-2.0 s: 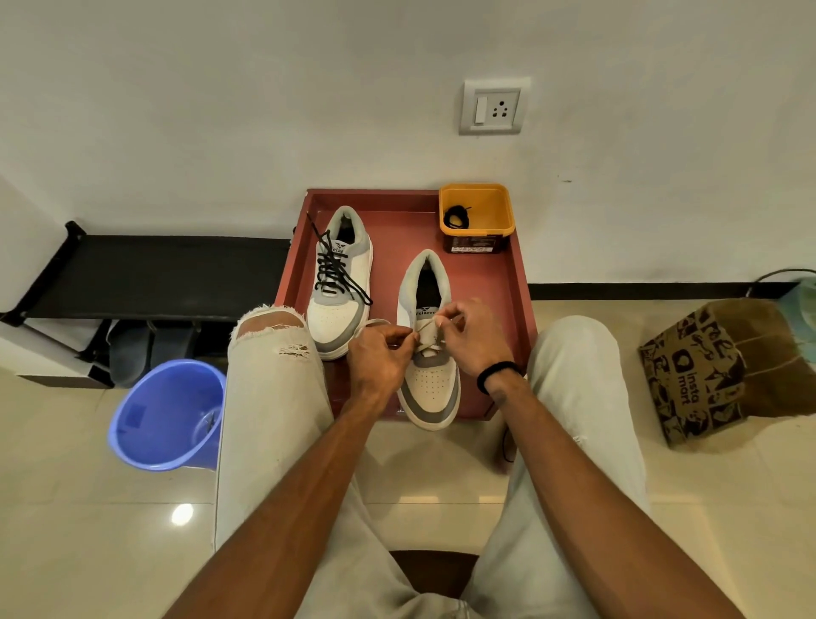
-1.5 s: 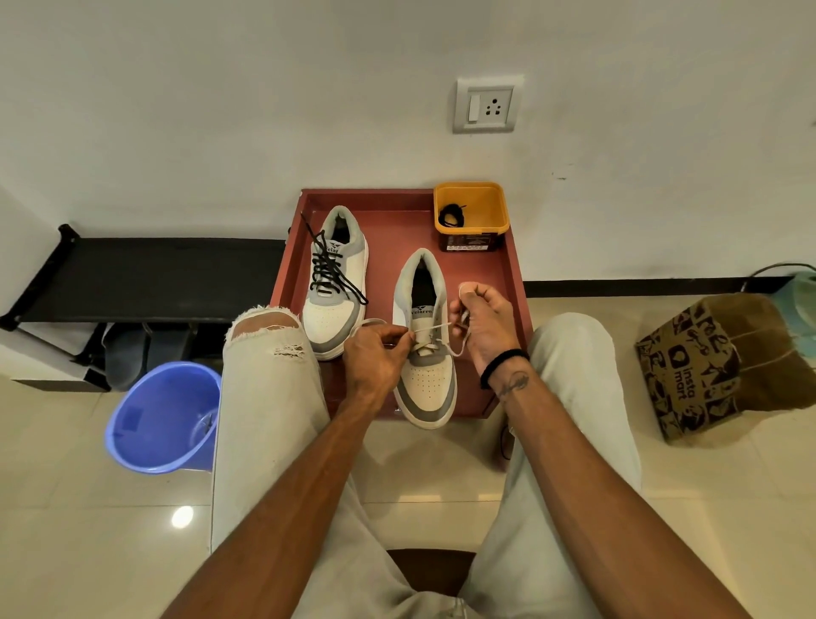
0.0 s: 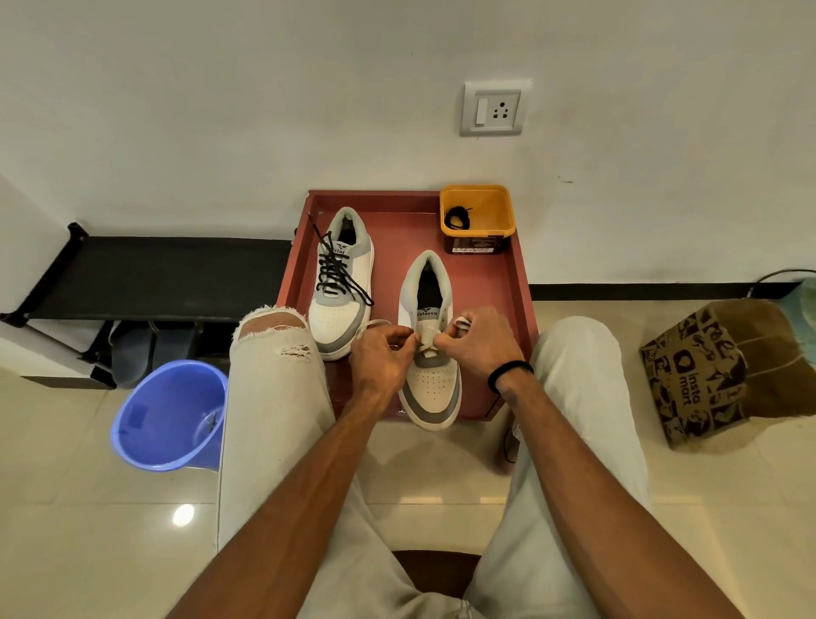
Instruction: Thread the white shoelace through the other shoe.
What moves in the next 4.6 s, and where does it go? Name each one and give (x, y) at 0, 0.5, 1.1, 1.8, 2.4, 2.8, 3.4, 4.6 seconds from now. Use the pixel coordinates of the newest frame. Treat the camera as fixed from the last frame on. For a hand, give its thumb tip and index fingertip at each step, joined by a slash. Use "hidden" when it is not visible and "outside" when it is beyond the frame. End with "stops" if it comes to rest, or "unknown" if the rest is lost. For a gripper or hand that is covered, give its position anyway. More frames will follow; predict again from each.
white shoelace: (431, 341) (439, 336) (433, 344) (430, 343) (423, 342) (394, 343) (433, 341) (418, 343)
left hand: (418, 333)/(409, 327) (435, 338)/(426, 321) (426, 334)/(426, 337) (421, 328)/(403, 322) (409, 323)/(406, 328) (362, 330)/(357, 323) (424, 336)/(420, 331) (404, 327)/(393, 331)
right hand: (438, 340)/(450, 346) (453, 325)/(457, 287) (432, 355)/(431, 308) (431, 358)/(430, 312) (432, 359)/(429, 312) (433, 363)/(429, 311) (435, 359)/(429, 311) (426, 363)/(427, 312)

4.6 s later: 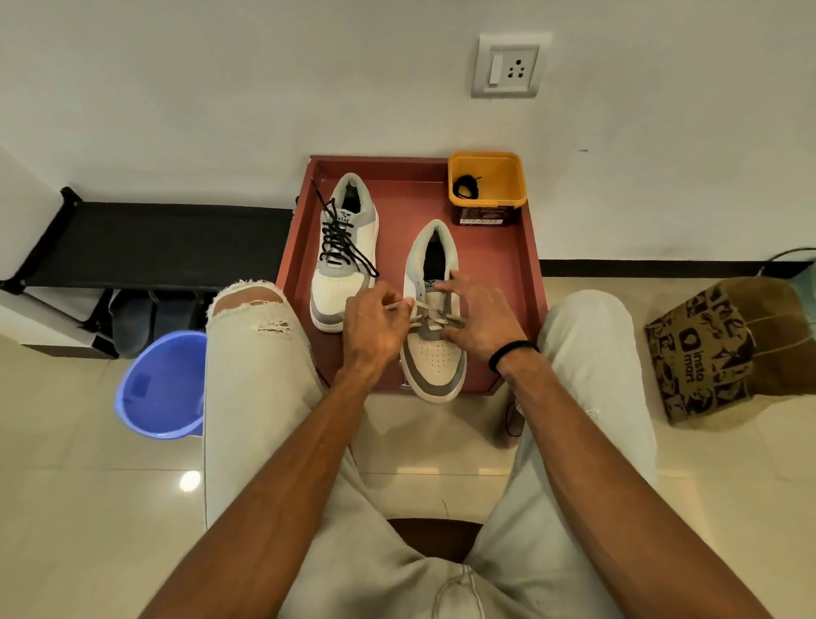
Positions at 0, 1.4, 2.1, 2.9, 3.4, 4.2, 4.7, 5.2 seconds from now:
white shoelace: (425, 315) (447, 314) (431, 316) (438, 314) (440, 311) (437, 317) (451, 297) (461, 318)
left hand: (411, 298)/(399, 303) (425, 306)/(421, 291) (429, 303)/(415, 307) (435, 312)/(419, 310) (434, 313)/(421, 310) (430, 312)/(421, 311) (431, 312)/(419, 309) (439, 321)/(437, 308)
right hand: (433, 335)/(435, 284) (459, 318)/(455, 317) (439, 309)/(439, 308) (445, 296)/(444, 296) (454, 297)/(451, 300) (435, 320)/(435, 315) (467, 282)/(460, 287) (479, 292)/(482, 267)

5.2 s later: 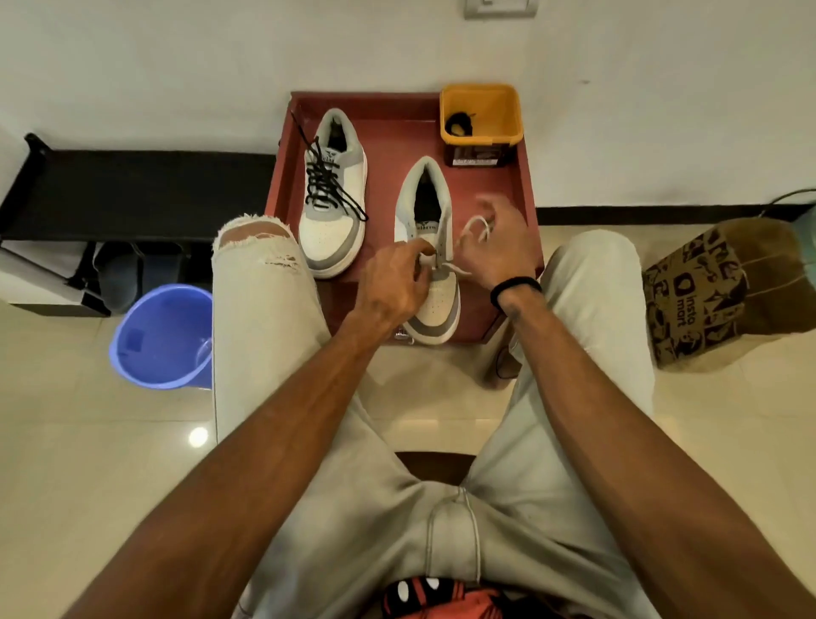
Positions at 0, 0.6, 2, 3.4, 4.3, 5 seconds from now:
white shoelace: (453, 259) (440, 268) (415, 255) (427, 259) (399, 272) (418, 248)
left hand: (430, 263)/(429, 250) (428, 259)/(422, 258) (390, 224)/(380, 226) (412, 239)/(409, 237) (351, 231)/(332, 199) (390, 256)/(410, 221)
right hand: (471, 232)/(474, 205) (429, 279)/(427, 236) (429, 288)/(432, 235) (432, 285)/(434, 234) (415, 274)/(419, 243) (427, 241)/(423, 240)

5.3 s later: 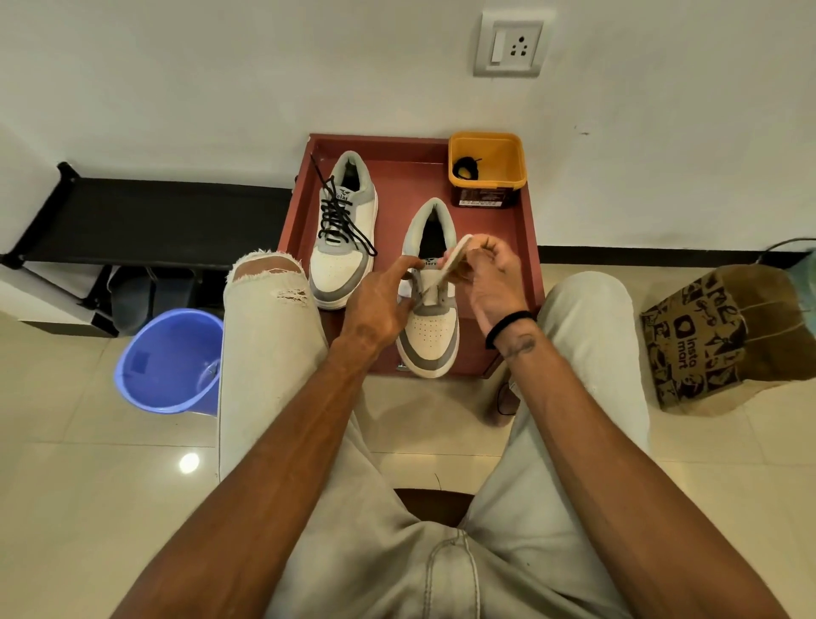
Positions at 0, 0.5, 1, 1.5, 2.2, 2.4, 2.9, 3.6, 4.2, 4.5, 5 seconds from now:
white shoelace: (447, 262) (423, 299) (450, 274) (431, 300) (452, 280) (453, 289) (430, 314) (429, 314) (454, 325) (445, 326) (425, 296)
left hand: (416, 301)/(419, 259) (428, 319)/(422, 261) (422, 324)/(420, 264) (421, 325)/(420, 264) (421, 325)/(419, 263) (422, 326)/(420, 265) (421, 326)/(419, 265) (422, 325)/(417, 263) (415, 313)/(405, 261) (393, 345)/(390, 327) (415, 285)/(410, 285)
right hand: (469, 248)/(467, 244) (432, 304)/(432, 301) (466, 248)/(464, 252) (429, 299)/(430, 288) (461, 248)/(457, 251) (464, 255)/(458, 254) (435, 299)/(434, 297) (437, 288)/(430, 287) (461, 275)/(455, 274) (431, 291)/(439, 281) (426, 299)/(426, 295)

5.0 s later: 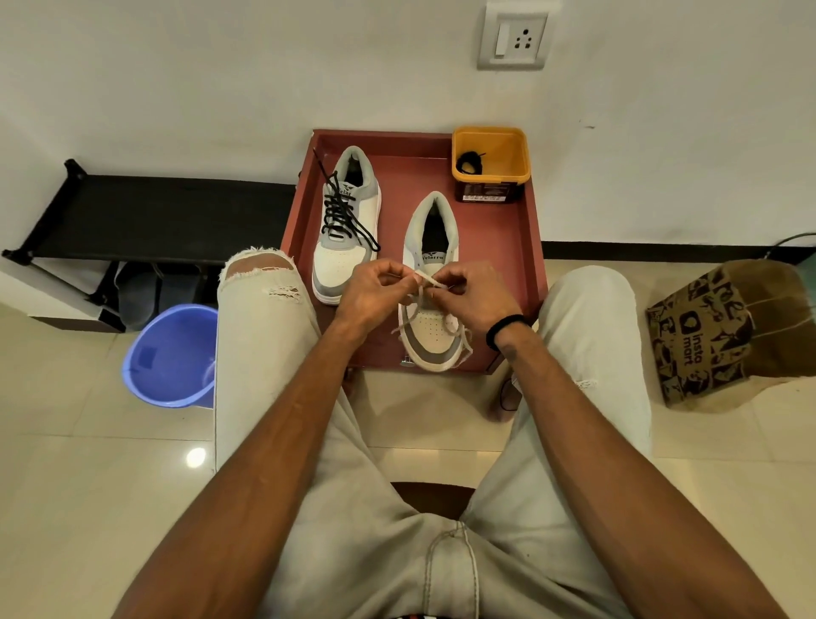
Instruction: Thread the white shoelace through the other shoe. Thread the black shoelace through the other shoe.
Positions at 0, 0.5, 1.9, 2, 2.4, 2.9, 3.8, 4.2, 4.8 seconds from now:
white shoelace: (428, 291) (459, 279) (361, 232) (315, 213) (204, 299) (215, 370) (215, 370) hidden hidden
left hand: (418, 280)/(413, 280) (472, 318)/(468, 308) (315, 229)/(312, 223) (260, 204)/(264, 193) (133, 284)/(144, 284) (118, 320)/(122, 308) (435, 138)/(436, 134) (455, 177)/(462, 161) (470, 178)/(468, 159)
right hand: (429, 293)/(429, 290) (468, 232)/(458, 229) (336, 230)/(344, 246) (279, 216)/(293, 236) (147, 291)/(140, 294) (150, 317)/(134, 309) (446, 145)/(443, 142) (473, 156)/(483, 158) (466, 166)/(477, 170)

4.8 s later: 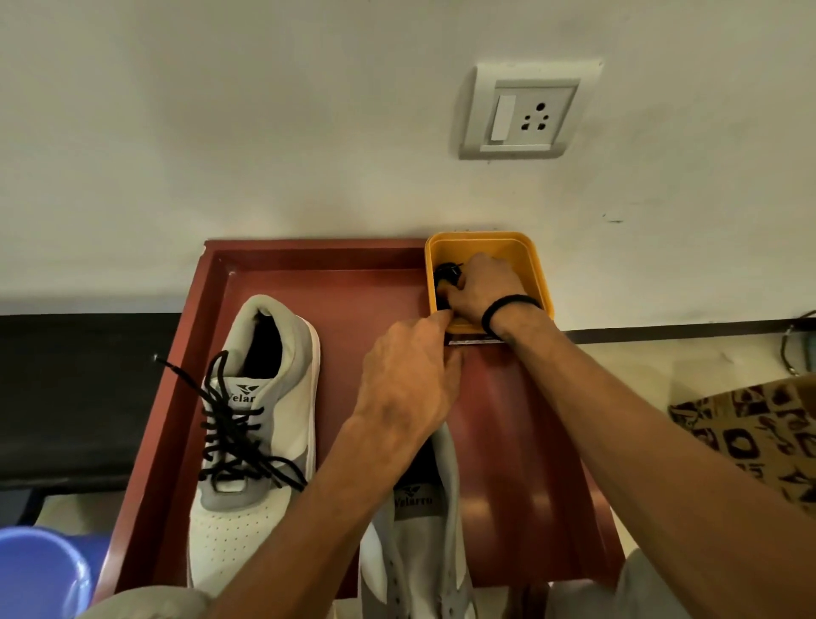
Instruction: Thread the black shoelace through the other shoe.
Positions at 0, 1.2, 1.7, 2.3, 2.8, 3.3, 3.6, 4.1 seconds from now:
black shoelace: (447, 278) (465, 305) (510, 330) (443, 348) (477, 353) (474, 344) (461, 367) (455, 348)
left hand: (463, 339)/(457, 303) (440, 272)/(456, 283) (465, 355)/(449, 369) (317, 220)/(352, 220) (448, 263)/(442, 303) (396, 237)/(392, 272) (456, 266)/(448, 301) (430, 241)/(393, 306)
right hand: (448, 288)/(465, 297) (479, 313)/(490, 307) (540, 237)/(542, 232) (526, 379)/(522, 393) (502, 266)/(467, 280) (509, 298)/(536, 299) (464, 306)/(457, 286) (518, 272)/(515, 282)

